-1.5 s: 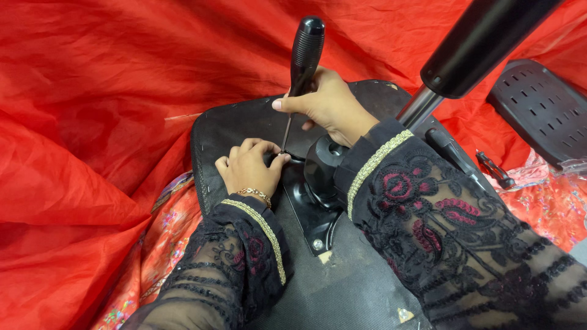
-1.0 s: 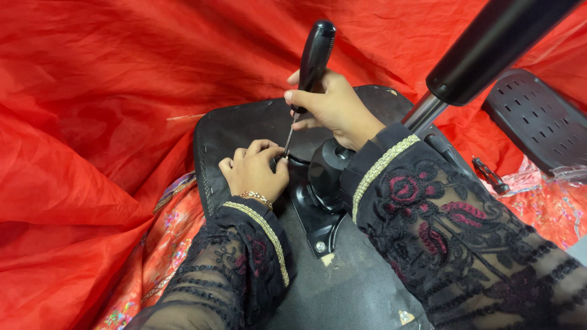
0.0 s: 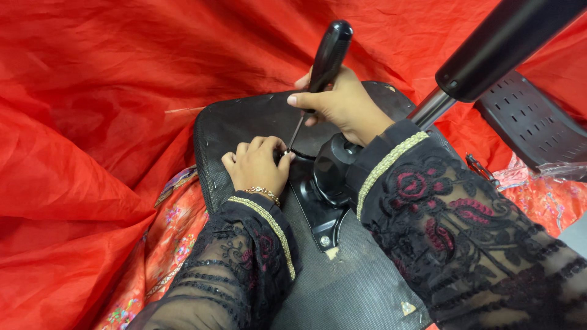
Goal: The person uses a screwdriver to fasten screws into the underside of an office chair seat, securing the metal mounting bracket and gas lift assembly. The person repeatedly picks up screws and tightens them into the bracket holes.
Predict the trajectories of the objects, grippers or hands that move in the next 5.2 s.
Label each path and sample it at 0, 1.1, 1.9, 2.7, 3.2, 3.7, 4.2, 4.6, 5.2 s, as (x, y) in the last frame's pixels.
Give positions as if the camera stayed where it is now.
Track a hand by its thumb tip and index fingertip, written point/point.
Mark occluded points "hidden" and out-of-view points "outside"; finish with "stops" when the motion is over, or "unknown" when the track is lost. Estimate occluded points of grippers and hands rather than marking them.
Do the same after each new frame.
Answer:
black-handled screwdriver: (321, 77) (319, 78) (304, 75) (302, 76) (300, 71) (297, 71) (301, 63) (293, 69) (292, 74)
left hand: (291, 156)/(281, 152) (292, 158)/(281, 151) (289, 155)/(279, 153) (285, 155)/(278, 153) (279, 155)/(279, 150) (268, 147)/(273, 142) (316, 80)/(290, 63) (300, 77)/(283, 62) (310, 86)/(284, 70)
right hand: (291, 100)/(299, 86) (287, 91)/(308, 94) (274, 101)/(281, 90) (272, 95)/(293, 97) (278, 93)/(283, 91) (279, 99)/(292, 95) (291, 88)/(298, 94) (287, 97)/(290, 78) (285, 104)/(284, 96)

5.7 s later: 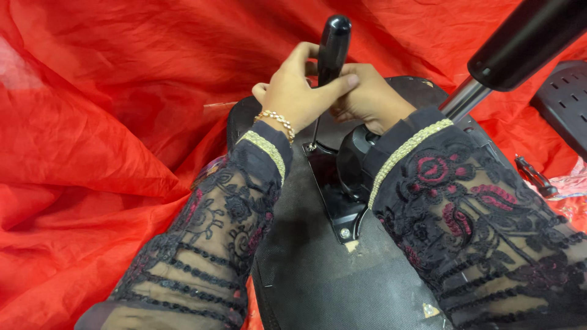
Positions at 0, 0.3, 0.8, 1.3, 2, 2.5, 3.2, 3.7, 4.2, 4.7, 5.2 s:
black-handled screwdriver: (329, 71) (335, 70) (332, 66) (327, 66) (334, 63) (338, 62) (334, 67) (336, 68) (341, 67) stops
left hand: (352, 80)/(328, 58) (349, 79)/(326, 50) (344, 72)/(325, 49) (340, 67)/(320, 47) (331, 64)/(318, 41) (353, 57)/(328, 34) (358, 52)/(336, 32) (358, 55)/(339, 30) (354, 63)/(335, 39) (346, 70)/(327, 45) (350, 74)/(328, 48)
right hand: (327, 98)/(320, 89) (325, 98)/(316, 84) (324, 101)/(317, 88) (322, 102)/(317, 85) (324, 91)/(320, 77) (326, 82)/(320, 69) (320, 92)/(325, 85) (322, 91)/(325, 74) (327, 93)/(322, 72) (329, 96)/(322, 80) (330, 98)/(323, 88)

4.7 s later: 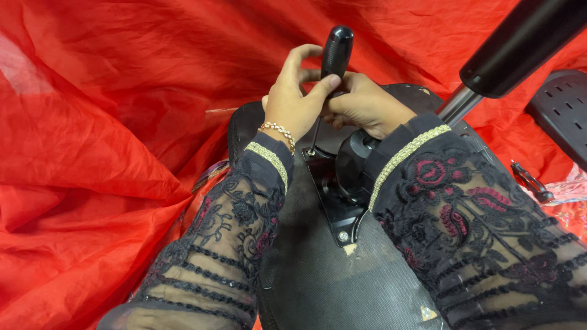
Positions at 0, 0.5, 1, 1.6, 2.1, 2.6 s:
left hand: (337, 81)/(319, 57) (341, 85)/(320, 60) (334, 77)/(320, 58) (307, 73)/(304, 60) (307, 162)/(305, 157) (310, 157)/(303, 155)
right hand: (321, 105)/(314, 90) (321, 108)/(315, 98) (320, 106)/(312, 83) (312, 106)/(311, 92) (319, 99)/(317, 93) (317, 91)/(318, 88)

